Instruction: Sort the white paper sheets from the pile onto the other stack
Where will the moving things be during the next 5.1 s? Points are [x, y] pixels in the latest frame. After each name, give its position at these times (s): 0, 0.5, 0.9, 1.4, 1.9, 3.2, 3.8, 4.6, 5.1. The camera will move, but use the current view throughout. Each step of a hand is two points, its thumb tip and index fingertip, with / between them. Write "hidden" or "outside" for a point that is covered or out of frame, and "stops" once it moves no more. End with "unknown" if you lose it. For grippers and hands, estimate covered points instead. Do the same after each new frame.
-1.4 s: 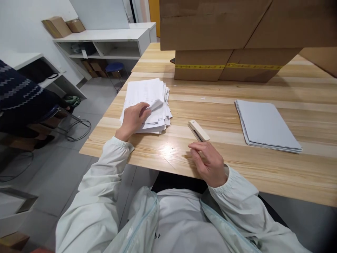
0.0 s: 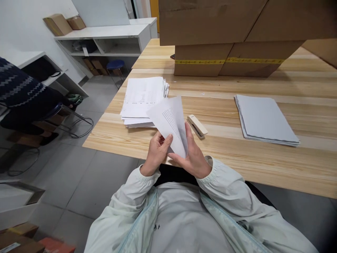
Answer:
set of white printed sheets: [171, 124] [170, 122] [214, 133] [307, 133] [202, 139] [185, 127] [237, 181] [250, 177] [235, 162]
left hand: [174, 134]/[173, 132] [175, 137]/[177, 137] [161, 130]/[166, 125] [176, 140]/[176, 134] [179, 142]/[184, 134] [171, 132]/[167, 123] [211, 174]/[194, 147] [228, 177]/[225, 163] [216, 164]/[215, 148]
right hand: [169, 154]/[187, 122] [181, 147]/[179, 132] [217, 144]/[209, 146] [252, 140]/[254, 154] [214, 149]/[216, 163] [198, 134]/[194, 125] [245, 167]/[242, 178] [247, 161]/[247, 168] unknown

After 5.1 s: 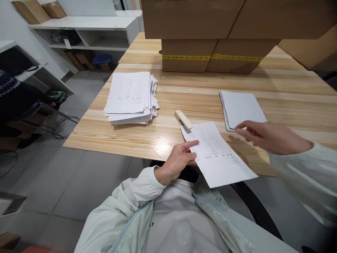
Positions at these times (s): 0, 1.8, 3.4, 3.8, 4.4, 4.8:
set of white printed sheets: [216, 153] [246, 108] [246, 114] stops
set of white printed sheets: [128, 92] [128, 92] [127, 88] [125, 91] [121, 87] [124, 84]
left hand: [200, 156]/[200, 142] [171, 146]/[174, 139] [128, 104]/[126, 107] [130, 108]/[130, 112] [132, 98]/[125, 100] [129, 98]/[124, 95]

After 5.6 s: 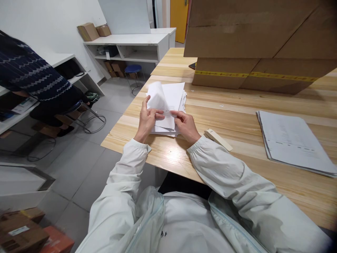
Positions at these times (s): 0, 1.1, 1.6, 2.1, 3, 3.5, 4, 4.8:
set of white printed sheets: [160, 103] [196, 173] [225, 167] [288, 156] [265, 208] [243, 166] [208, 161] [227, 168]
left hand: [156, 109]/[150, 96] [167, 154]/[186, 152] [177, 158]/[192, 151] [182, 158]/[199, 155] [228, 188]/[239, 196] [209, 160]/[202, 146] [178, 155]/[175, 150] [181, 160]/[181, 157]
right hand: [175, 119]/[168, 113] [216, 183]/[213, 177] [266, 184]/[254, 176] [276, 190]/[261, 173] [257, 197]/[255, 192] [256, 173]/[258, 170] [280, 160]/[266, 153] [274, 178]/[254, 148]

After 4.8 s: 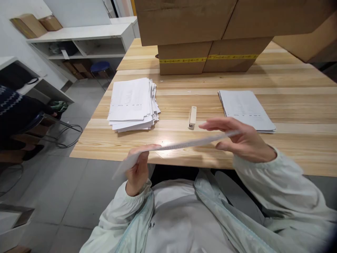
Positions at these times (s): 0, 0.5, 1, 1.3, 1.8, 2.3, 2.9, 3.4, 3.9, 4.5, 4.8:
set of white printed sheets: [179, 146] [184, 151] [193, 165] [197, 161] [205, 157] [205, 160] [179, 158] [272, 87] [245, 105] [244, 111] [244, 111]
left hand: [145, 150]/[148, 147] [148, 158]/[159, 152] [183, 162]/[178, 150] [188, 161]/[183, 147] [196, 159]/[193, 150] [197, 158]/[192, 150] [169, 175]/[169, 163] [182, 143]/[178, 130] [175, 140]/[172, 131] [138, 121]/[133, 108] [137, 120]/[132, 109]
right hand: [217, 144]/[204, 124] [212, 132]/[212, 138] [201, 136]/[201, 138] [202, 130]/[202, 131] [216, 116]/[215, 118] [181, 105]/[178, 105] [232, 108]/[222, 121] [279, 93]/[275, 104] [268, 108]/[267, 111] [153, 114]/[149, 111] [146, 119]/[143, 113]

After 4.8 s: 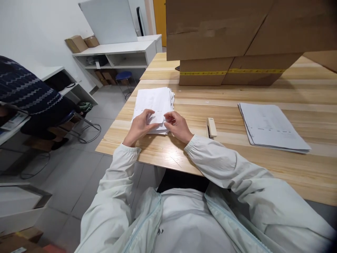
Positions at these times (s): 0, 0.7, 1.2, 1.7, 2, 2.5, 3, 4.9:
set of white printed sheets: [153, 105] [152, 104] [152, 104] [153, 105] [153, 101] [153, 102] [152, 105] [198, 157]
left hand: [157, 124]/[154, 114] [155, 121]/[155, 122] [155, 122]/[155, 122] [153, 110]/[152, 118] [161, 107]/[153, 114] [155, 111]/[153, 114] [145, 109]/[144, 112] [182, 146]/[186, 144]
right hand: [166, 124]/[164, 118] [164, 120]/[162, 122] [164, 119]/[161, 121] [165, 115]/[161, 114] [162, 116]/[158, 112] [163, 115]/[159, 113] [164, 118]/[161, 113] [302, 164]/[278, 170]

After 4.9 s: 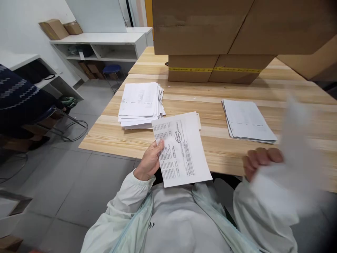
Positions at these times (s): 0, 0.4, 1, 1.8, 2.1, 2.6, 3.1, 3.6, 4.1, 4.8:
set of white printed sheets: [182, 149] [180, 146] [202, 149] [188, 143] [193, 144] [210, 140] [214, 173] [214, 159] [218, 159] [210, 176]
left hand: [166, 139]/[171, 137] [165, 137]/[170, 134] [165, 137]/[172, 136] [169, 141]/[175, 138] [167, 142]/[174, 139] [183, 146]/[187, 142] [200, 166]/[203, 158] [201, 156]/[203, 146] [200, 152]/[203, 143] [192, 161]/[192, 155]

